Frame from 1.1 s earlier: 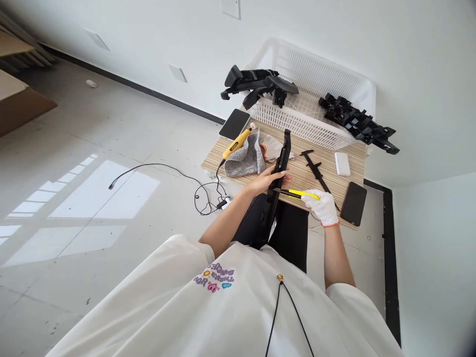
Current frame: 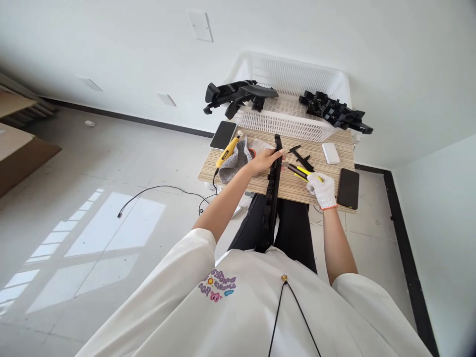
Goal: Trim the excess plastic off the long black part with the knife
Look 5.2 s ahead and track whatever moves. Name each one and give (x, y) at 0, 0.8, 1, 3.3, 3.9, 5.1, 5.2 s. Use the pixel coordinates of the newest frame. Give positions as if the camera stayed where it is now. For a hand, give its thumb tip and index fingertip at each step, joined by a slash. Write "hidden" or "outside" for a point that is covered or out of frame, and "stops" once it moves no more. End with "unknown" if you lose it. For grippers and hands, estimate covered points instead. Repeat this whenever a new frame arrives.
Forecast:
long black plastic part: (273, 192) (274, 197) (274, 195) (276, 183) (276, 176) (283, 141) (282, 143)
yellow utility knife: (305, 174) (302, 170) (297, 174) (299, 187) (298, 171) (308, 169) (307, 169)
left hand: (287, 149)/(283, 159) (292, 149)/(288, 152) (288, 151)/(286, 154) (283, 171)/(284, 170) (283, 187)/(280, 171) (285, 149)/(290, 161) (288, 157)/(291, 161)
right hand: (305, 176)/(305, 178) (303, 173)/(303, 175) (300, 175)/(302, 177) (299, 190)/(301, 189) (301, 175)/(301, 177) (309, 172)/(309, 176) (309, 171)/(309, 175)

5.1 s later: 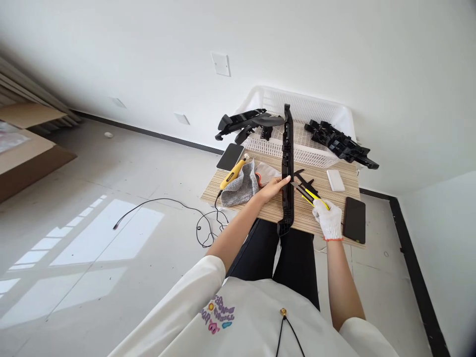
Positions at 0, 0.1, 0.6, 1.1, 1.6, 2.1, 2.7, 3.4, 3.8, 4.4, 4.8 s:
long black plastic part: (288, 169) (286, 170) (286, 160) (298, 151) (303, 147) (308, 147) (313, 148) (311, 143) (308, 140) stops
yellow utility knife: (312, 196) (311, 197) (315, 204) (309, 209) (309, 211) (301, 211) (307, 203) (303, 205) (305, 203) (304, 206) (311, 201)
left hand: (290, 177)/(294, 187) (292, 185)/(295, 188) (295, 201)/(294, 189) (289, 196)/(289, 185) (286, 195)/(289, 184) (282, 191)/(288, 190) (281, 188)/(283, 194) (278, 184)/(282, 195) (278, 184)/(281, 196) (277, 186)/(280, 196) (281, 188)/(279, 197)
right hand: (313, 200)/(313, 203) (313, 200)/(313, 203) (318, 207)/(318, 210) (310, 210)/(311, 211) (311, 213)/(312, 213) (305, 212)/(306, 212) (305, 209)/(305, 210) (304, 209)/(304, 210) (308, 207)/(307, 209) (306, 209)/(305, 210) (313, 205)/(311, 206)

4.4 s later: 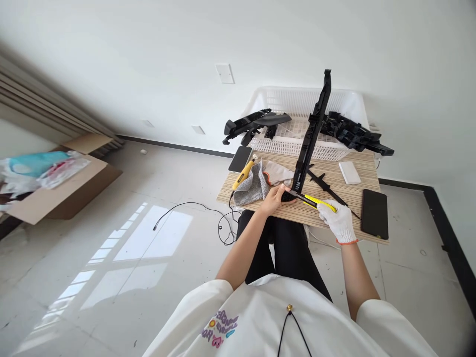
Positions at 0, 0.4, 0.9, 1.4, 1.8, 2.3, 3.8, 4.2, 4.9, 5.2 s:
long black plastic part: (312, 136) (312, 137) (311, 149) (313, 146) (304, 146) (298, 151) (292, 157) (290, 158) (290, 162) (293, 167)
left hand: (285, 183)/(289, 193) (289, 185)/(288, 194) (294, 191)/(293, 190) (298, 194)/(294, 194) (296, 185)/(290, 195) (296, 184)/(293, 189) (294, 183)/(289, 189) stops
right hand: (317, 205)/(317, 206) (324, 200)/(323, 201) (319, 204)/(319, 206) (326, 203)/(325, 205) (325, 207)/(324, 211) (321, 208)/(319, 212) (318, 208)/(317, 210) (320, 208)/(319, 209) (312, 212)/(314, 206) (312, 212)/(314, 206)

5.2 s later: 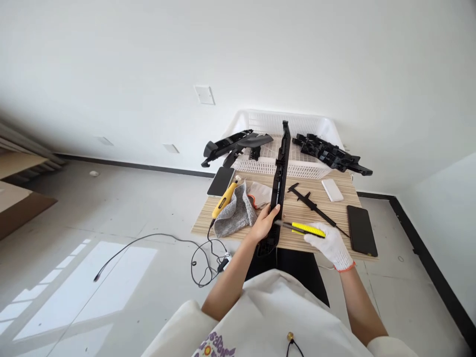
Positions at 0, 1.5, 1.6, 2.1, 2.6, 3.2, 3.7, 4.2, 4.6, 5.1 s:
yellow utility knife: (303, 229) (307, 224) (308, 224) (303, 228) (302, 229) (306, 225) (307, 222) (306, 220) (306, 222) (316, 217)

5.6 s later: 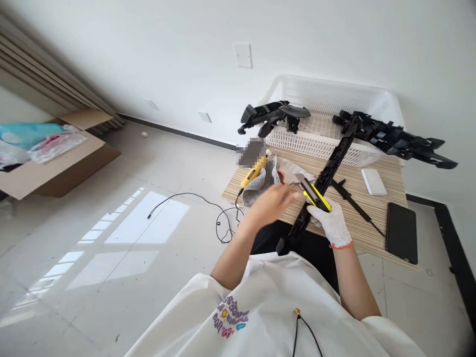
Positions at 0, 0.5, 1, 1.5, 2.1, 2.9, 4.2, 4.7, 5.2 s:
long black plastic part: (324, 179) (322, 180) (322, 181) (322, 182) (322, 183) (321, 185) (315, 176) (312, 177) (307, 174)
yellow utility knife: (315, 194) (316, 192) (315, 193) (316, 193) (315, 193) (314, 193) (328, 206) (333, 204) (324, 206)
left hand: (295, 193)/(295, 193) (265, 154)/(250, 146) (262, 155)/(248, 149) (263, 156)/(248, 146) (249, 146)/(250, 148) (248, 147)/(249, 153) (305, 201)/(303, 198) (304, 201)/(300, 197) (300, 199)/(301, 189)
right hand: (306, 206)/(307, 202) (306, 205)/(306, 199) (307, 205)/(306, 201) (306, 205)/(306, 201) (306, 205)/(306, 200) (306, 206)/(306, 203) (327, 213)/(331, 208) (328, 212)/(332, 207) (322, 221)/(320, 215)

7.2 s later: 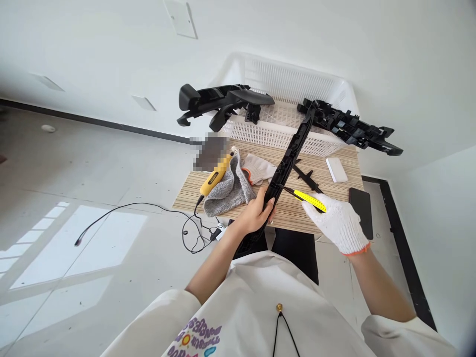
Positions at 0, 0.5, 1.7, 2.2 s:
long black plastic part: (280, 177) hidden (271, 175) (273, 175)
yellow utility knife: (304, 198) (302, 200) (316, 195) (313, 197)
right hand: (304, 203)/(310, 199) (300, 207)/(314, 206) (315, 198)/(324, 183) (307, 203)/(316, 190)

